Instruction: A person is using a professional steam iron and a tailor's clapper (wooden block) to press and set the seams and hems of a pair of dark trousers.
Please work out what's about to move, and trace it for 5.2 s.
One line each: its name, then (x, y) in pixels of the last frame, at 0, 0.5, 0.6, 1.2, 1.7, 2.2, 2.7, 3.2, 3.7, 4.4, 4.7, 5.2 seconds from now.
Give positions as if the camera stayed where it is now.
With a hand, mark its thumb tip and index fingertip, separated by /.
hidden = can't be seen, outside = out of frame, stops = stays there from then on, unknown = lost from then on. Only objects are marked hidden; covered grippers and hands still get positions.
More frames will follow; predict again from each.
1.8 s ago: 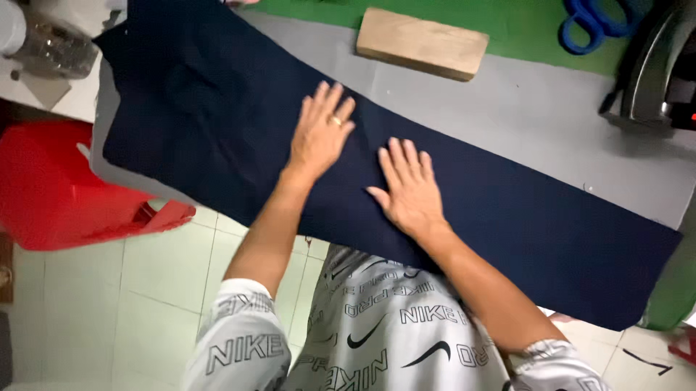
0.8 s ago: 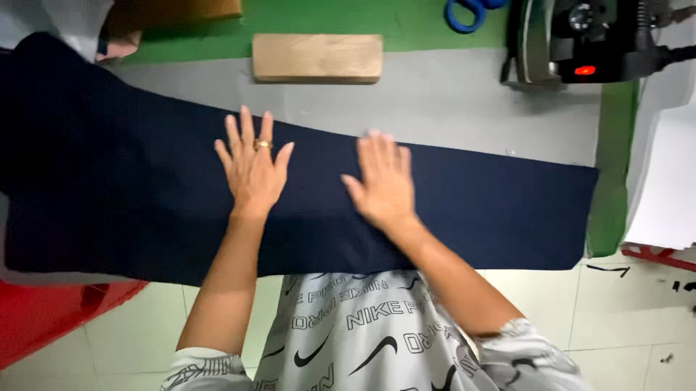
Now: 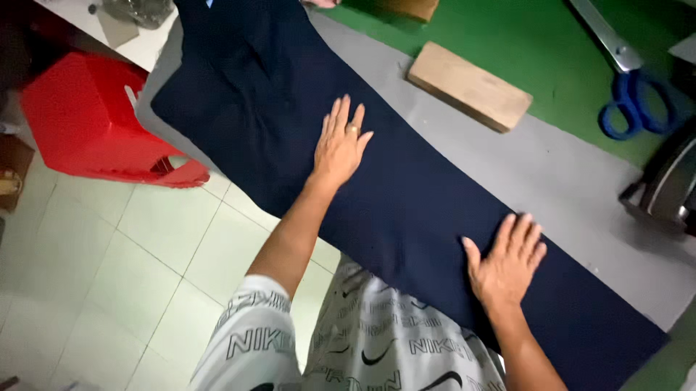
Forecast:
dark navy trousers: (375, 195) (375, 195) (353, 181) (352, 182) (368, 181) stops
steam iron: (668, 187) (668, 187) (668, 187) (668, 187) (668, 187) (668, 187) (668, 187) (668, 187) (611, 207) (283, 82) (295, 55) (318, 92)
left hand: (371, 133)/(361, 105) (291, 82)/(290, 69) (270, 101)/(259, 89) (250, 125)/(245, 131) (344, 104)/(344, 82) (362, 93)/(361, 80) (406, 131)/(387, 94) (490, 249)/(494, 206) (390, 161)/(379, 120) (353, 79)/(342, 54) (287, 49)/(286, 25) (351, 172)/(337, 142)
right hand: (463, 241)/(508, 216) (379, 198)/(400, 165) (335, 187)/(341, 152) (316, 134)/(318, 103) (344, 141)/(355, 107) (342, 136)/(362, 100) (460, 223)/(492, 195) unknown

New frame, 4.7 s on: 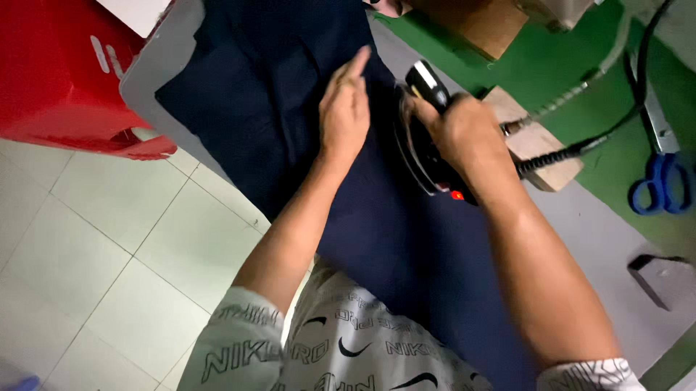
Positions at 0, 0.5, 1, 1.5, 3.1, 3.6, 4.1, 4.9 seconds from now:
steam iron: (435, 139) (464, 181) (564, 317) (608, 349) outside stops
wooden tailor's clapper block: (531, 141) (531, 141) (531, 141) (502, 158) (443, 170) (487, 223) (458, 230) (474, 233)
left hand: (359, 79)/(364, 52) (392, 219)/(383, 186) (464, 170)/(463, 129) (477, 158)/(520, 133) (418, 187)/(448, 147) (462, 227)/(488, 212) (383, 282)/(384, 270) (311, 45)/(300, 19)
right hand: (408, 100)/(449, 125) (431, 155)/(472, 167) (557, 320)/(586, 327) (608, 355)/(637, 371) unknown

